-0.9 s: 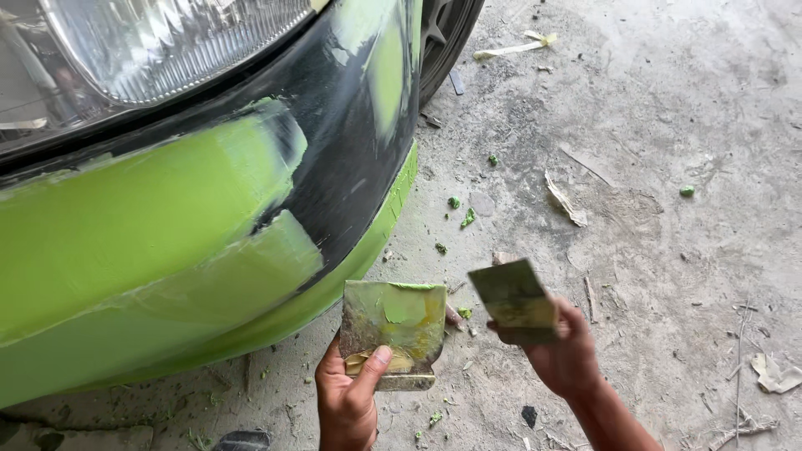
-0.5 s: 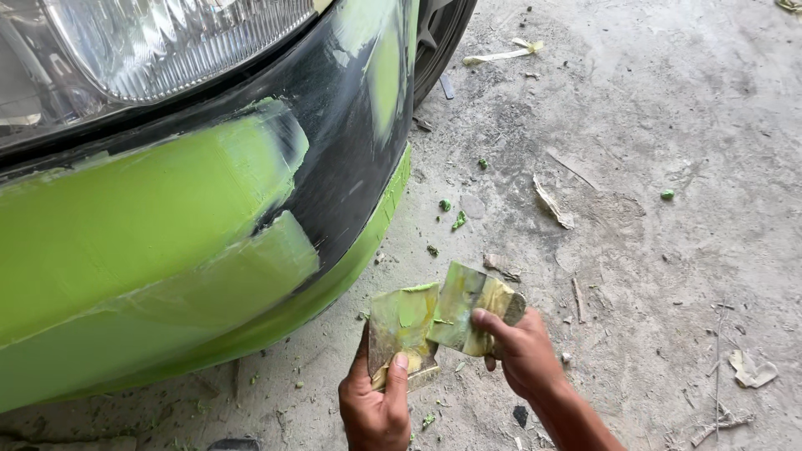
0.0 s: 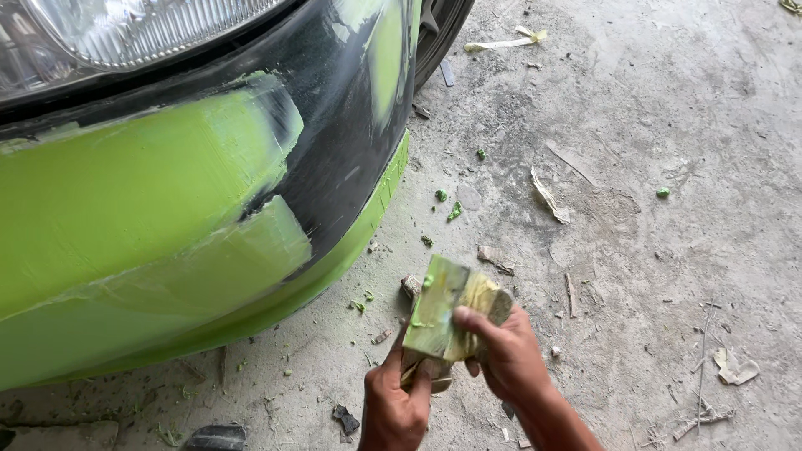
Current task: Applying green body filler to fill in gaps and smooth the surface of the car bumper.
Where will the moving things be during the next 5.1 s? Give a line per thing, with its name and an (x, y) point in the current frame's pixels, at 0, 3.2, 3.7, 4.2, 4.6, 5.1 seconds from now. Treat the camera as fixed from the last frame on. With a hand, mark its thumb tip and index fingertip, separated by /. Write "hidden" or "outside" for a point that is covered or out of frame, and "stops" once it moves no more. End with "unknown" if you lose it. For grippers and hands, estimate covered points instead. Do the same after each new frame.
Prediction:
long rusty metal blade: hidden outside outside outside (438, 346) (513, 200)
folded piece of sandpaper: (411, 288) (411, 288) (411, 288) (411, 288) (411, 288) (459, 253)
small stained putty spreader: (454, 311) hidden hidden hidden outside outside
left hand: (434, 369)/(417, 325) outside unknown

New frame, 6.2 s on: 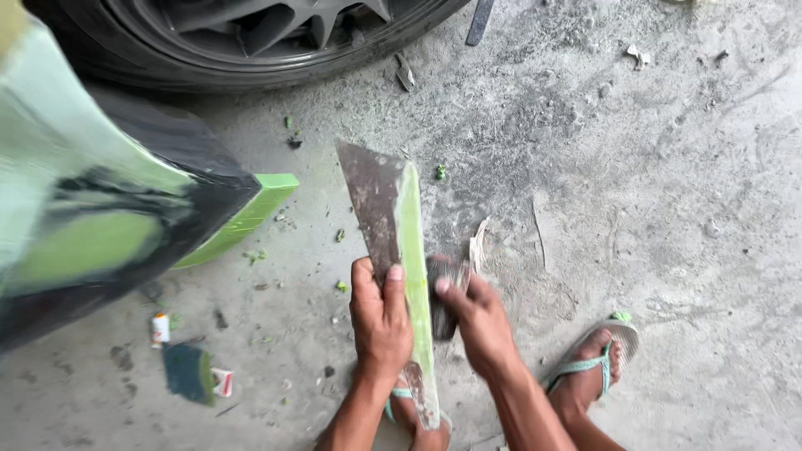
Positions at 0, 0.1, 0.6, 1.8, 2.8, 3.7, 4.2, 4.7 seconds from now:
long rusty metal blade: (399, 263) (405, 256) (371, 215) (353, 281) (366, 275) (356, 291) (333, 280) (335, 291)
folded piece of sandpaper: (445, 294) (440, 314) (408, 239) (385, 305) (413, 243) (426, 334) stops
left hand: (393, 272)/(392, 275) (406, 266)/(394, 260) (373, 233)/(367, 237) (338, 277)/(345, 295) (357, 292)/(363, 302) (349, 302)/(356, 294) (318, 317)/(287, 310) (311, 278)/(318, 284)
right hand: (436, 288)/(434, 287) (436, 305)/(443, 315) (405, 246)/(403, 251) (386, 335)/(368, 327) (409, 253)/(405, 234) (414, 269)/(375, 252) (388, 259)/(353, 244) (378, 270)/(347, 266)

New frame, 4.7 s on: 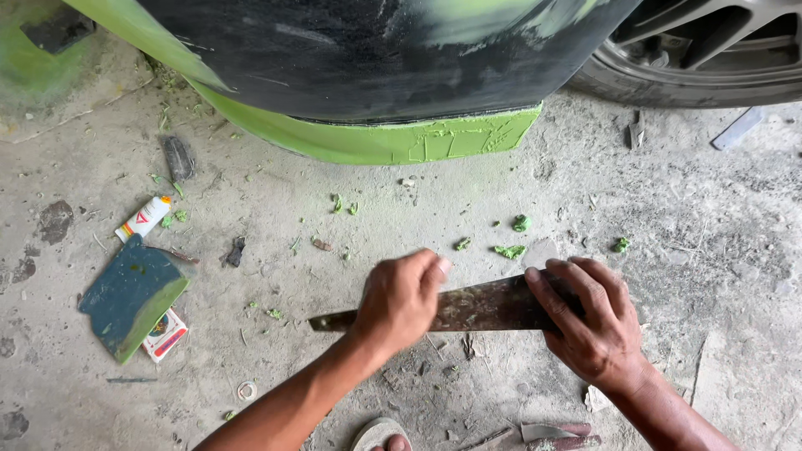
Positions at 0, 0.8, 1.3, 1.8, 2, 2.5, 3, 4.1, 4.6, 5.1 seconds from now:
long rusty metal blade: (470, 308) (444, 311) (472, 361) (456, 344) (459, 306) (454, 173) (443, 152) (451, 146) stops
folded piece of sandpaper: (555, 436) (555, 425) (486, 333) (700, 329) stops
left hand: (442, 273)/(439, 287) (409, 345)/(414, 328) (456, 371)/(475, 309) (434, 366)/(435, 322) (451, 329)/(451, 296) (406, 194)/(388, 171) (399, 176)/(383, 149) stops
right hand: (556, 312)/(535, 280) (555, 428)/(547, 424) (479, 361)/(482, 343) (552, 371)/(571, 292) (526, 334)/(516, 288) (531, 188)/(520, 167) (530, 163)/(502, 150) (534, 156)/(506, 149) stops

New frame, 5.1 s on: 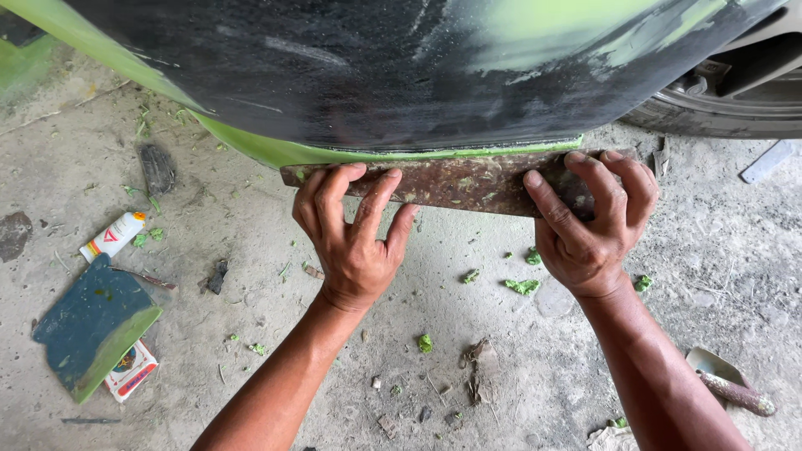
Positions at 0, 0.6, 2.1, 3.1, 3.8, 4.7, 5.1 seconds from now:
long rusty metal blade: (466, 183) (470, 183) (468, 182) (472, 178) (468, 186) (467, 206) (472, 210)
left hand: (413, 214)/(395, 180) (417, 215)/(399, 180) (412, 213)/(396, 180) (414, 210)/(397, 178) (412, 213)/(401, 183) (421, 230)/(412, 208) (432, 238)/(407, 206)
right hand: (562, 197)/(532, 186) (565, 198)/(535, 187) (562, 192)/(533, 188) (567, 196)/(538, 184) (551, 197)/(530, 191) (535, 219)/(517, 206) (545, 226)/(532, 214)

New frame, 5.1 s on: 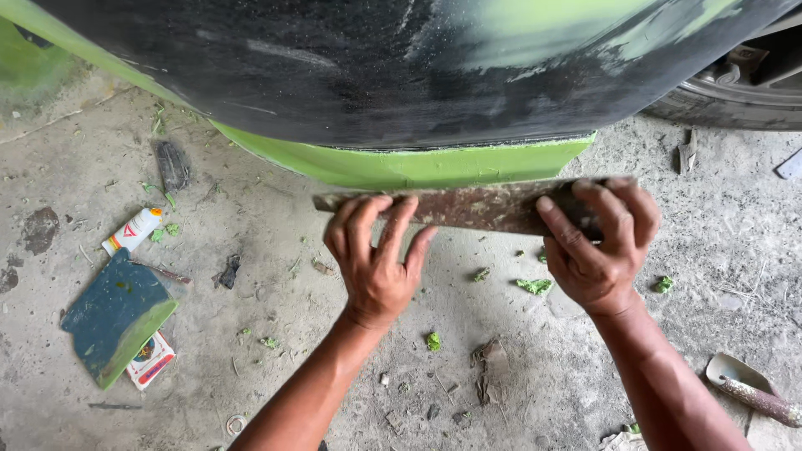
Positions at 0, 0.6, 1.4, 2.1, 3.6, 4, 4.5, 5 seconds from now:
long rusty metal blade: (480, 208) (477, 178) (480, 189) (489, 208) (485, 194) (486, 211) (479, 189) (493, 197)
left hand: (437, 237)/(412, 203) (425, 208)/(401, 172) (426, 214)/(418, 191) (449, 238)/(423, 204) (446, 218)/(431, 194) (449, 235)/(437, 213) (434, 213)/(423, 195) (455, 223)/(451, 204)
right hand: (557, 224)/(543, 212) (576, 194)/(548, 187) (554, 200)/(536, 194) (558, 222)/(546, 212) (562, 211)/(536, 197) (558, 232)/(535, 212) (555, 205)/(542, 188) (562, 206)/(554, 192)

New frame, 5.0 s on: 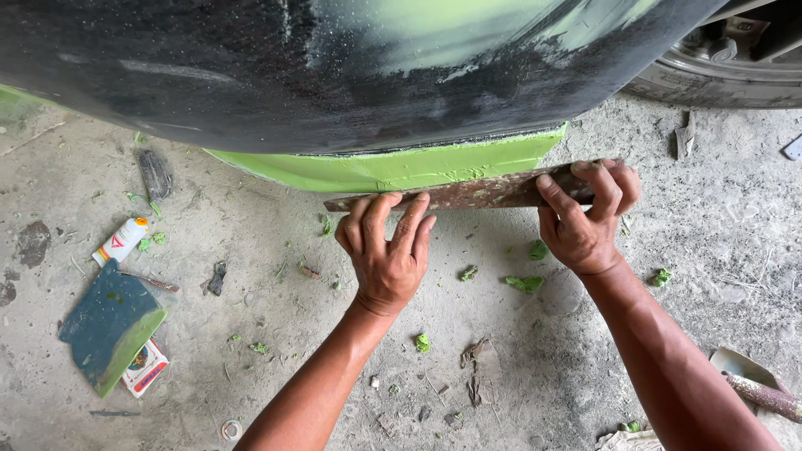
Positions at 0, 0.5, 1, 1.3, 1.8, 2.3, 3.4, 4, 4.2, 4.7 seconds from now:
long rusty metal blade: (474, 194) (466, 192) (498, 188) (493, 189) (463, 200) (449, 190) (449, 183) (450, 178) stops
left hand: (433, 223)/(427, 204) (418, 222)/(402, 199) (445, 216)/(434, 197) (443, 222)/(441, 200) (416, 233)/(395, 215) (403, 219)/(386, 203) (393, 220)/(365, 187) (396, 214)/(368, 181) stops
right hand: (550, 200)/(539, 186) (556, 207)/(528, 197) (582, 193)/(558, 190) (569, 195)/(548, 184) (542, 207)/(527, 197) (522, 190)/(525, 203) (543, 204)/(518, 193) (544, 197)/(520, 188) stops

